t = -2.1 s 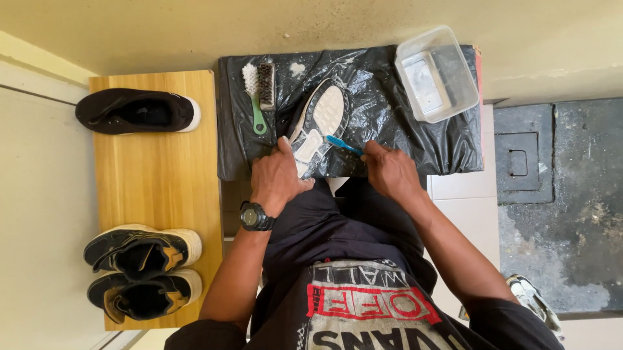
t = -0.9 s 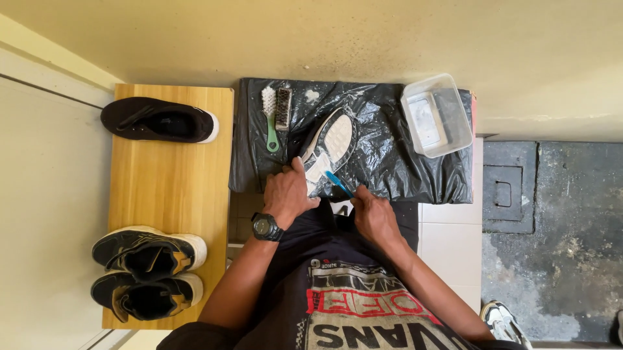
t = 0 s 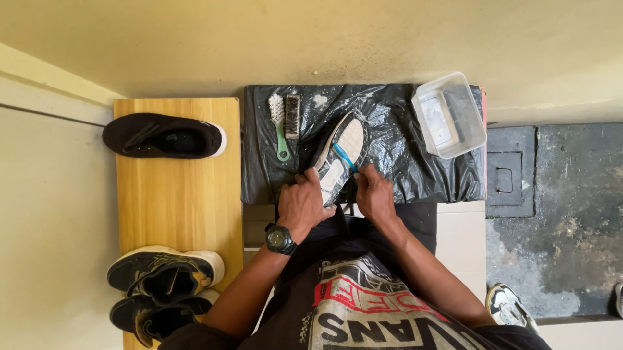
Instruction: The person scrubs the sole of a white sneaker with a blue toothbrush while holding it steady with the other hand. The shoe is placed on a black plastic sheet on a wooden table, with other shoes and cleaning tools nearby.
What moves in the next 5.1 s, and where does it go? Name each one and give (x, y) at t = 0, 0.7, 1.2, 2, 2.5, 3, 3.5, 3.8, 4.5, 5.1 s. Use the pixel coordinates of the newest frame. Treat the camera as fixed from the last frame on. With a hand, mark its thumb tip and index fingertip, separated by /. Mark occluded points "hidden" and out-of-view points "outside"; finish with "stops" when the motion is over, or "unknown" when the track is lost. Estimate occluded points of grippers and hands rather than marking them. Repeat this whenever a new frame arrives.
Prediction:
blue toothbrush: (346, 158) (351, 191) (340, 156) (352, 187) (334, 167) (331, 164) (347, 181) (344, 176) (334, 173) (350, 189)
right hand: (357, 175)/(358, 175) (364, 206)/(365, 207) (350, 174)/(352, 173) (370, 201)/(372, 201) (350, 184)/(351, 183) (346, 182)/(349, 178) (366, 197)/(367, 196) (362, 194)/(364, 194) (348, 191)/(350, 187) (370, 200)/(373, 200)

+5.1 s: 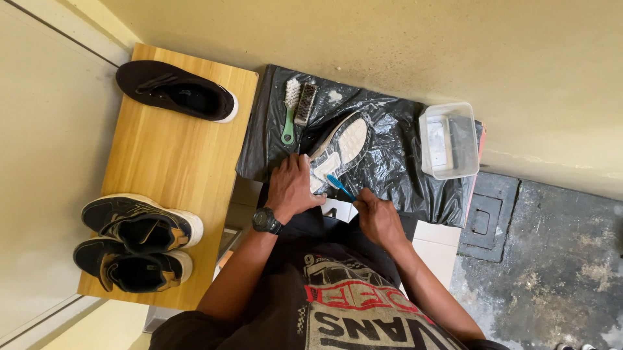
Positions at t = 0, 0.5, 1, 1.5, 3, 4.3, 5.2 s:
blue toothbrush: (341, 188) (319, 170) (328, 187) (333, 191) (335, 188) (341, 170) (346, 165)
right hand: (357, 203)/(359, 204) (329, 190)/(332, 188) (343, 206)/(346, 204) (347, 207)/(350, 206) (352, 203)/(353, 202) (349, 188)/(351, 188) (357, 182)/(359, 180)

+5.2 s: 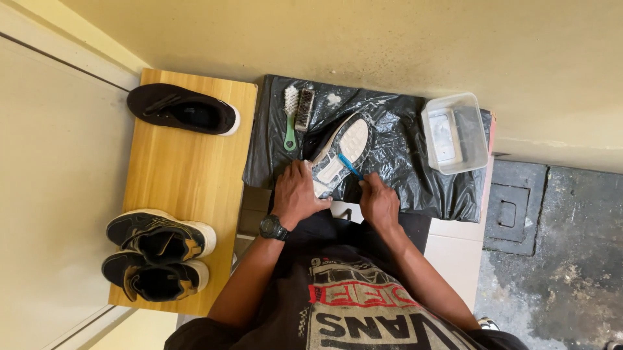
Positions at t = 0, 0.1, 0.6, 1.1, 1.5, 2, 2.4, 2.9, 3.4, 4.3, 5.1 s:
blue toothbrush: (350, 166) (354, 161) (356, 164) (345, 176) (352, 148) (372, 126) (354, 154) (349, 151) (373, 127) (356, 168) (377, 145)
right hand: (363, 183)/(365, 181) (364, 179)/(367, 177) (367, 183)/(369, 182) (356, 193)/(358, 192) (362, 167)/(363, 169) (375, 143)/(376, 148) (364, 175)/(366, 176) (359, 170)/(362, 170) (377, 145)/(379, 151) (364, 189)/(369, 192) (378, 167)/(383, 171)

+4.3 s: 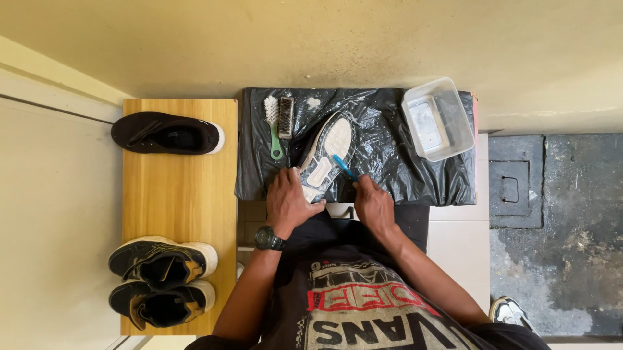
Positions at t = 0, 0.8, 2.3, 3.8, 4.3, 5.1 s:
blue toothbrush: (345, 167) (361, 142) (336, 131) (328, 158) (337, 151) (334, 146)
left hand: (323, 200)/(297, 172) (323, 201)/(298, 172) (322, 204)/(301, 156) stops
right hand: (355, 187)/(360, 189) (366, 163)/(371, 166) (344, 151)/(349, 153) (345, 172)/(349, 173) (352, 165)/(358, 166) (345, 162)/(350, 164)

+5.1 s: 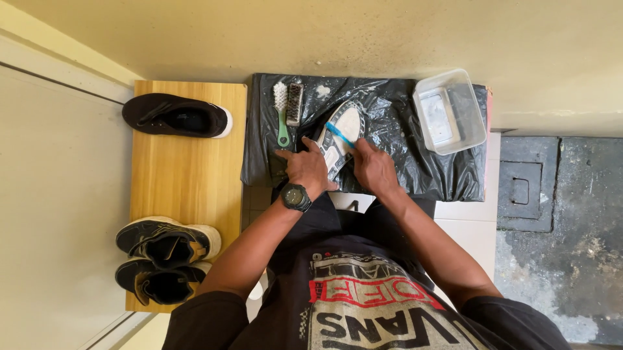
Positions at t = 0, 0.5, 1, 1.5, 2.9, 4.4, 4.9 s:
blue toothbrush: (341, 135) (341, 139) (362, 109) (339, 140) (341, 142) (341, 145) (349, 144)
right hand: (351, 152)/(356, 154) (354, 154)/(358, 156) (369, 125)/(371, 132) (353, 155)/(358, 157) (355, 156)/(360, 157) (356, 160)/(361, 162) (364, 158)/(366, 161)

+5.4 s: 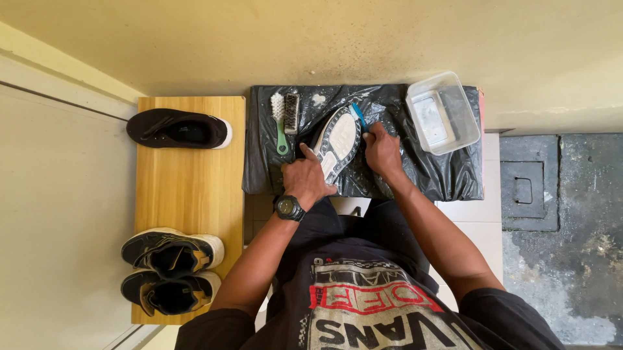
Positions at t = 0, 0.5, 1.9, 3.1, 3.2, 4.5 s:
blue toothbrush: (360, 118) (355, 156) (362, 121) (361, 140) (362, 127) (342, 159)
right hand: (365, 132)/(369, 137) (362, 175)/(369, 177) (366, 140)/(373, 144) (367, 156)/(373, 157) (368, 145)/(374, 148) (359, 173)/(360, 173)

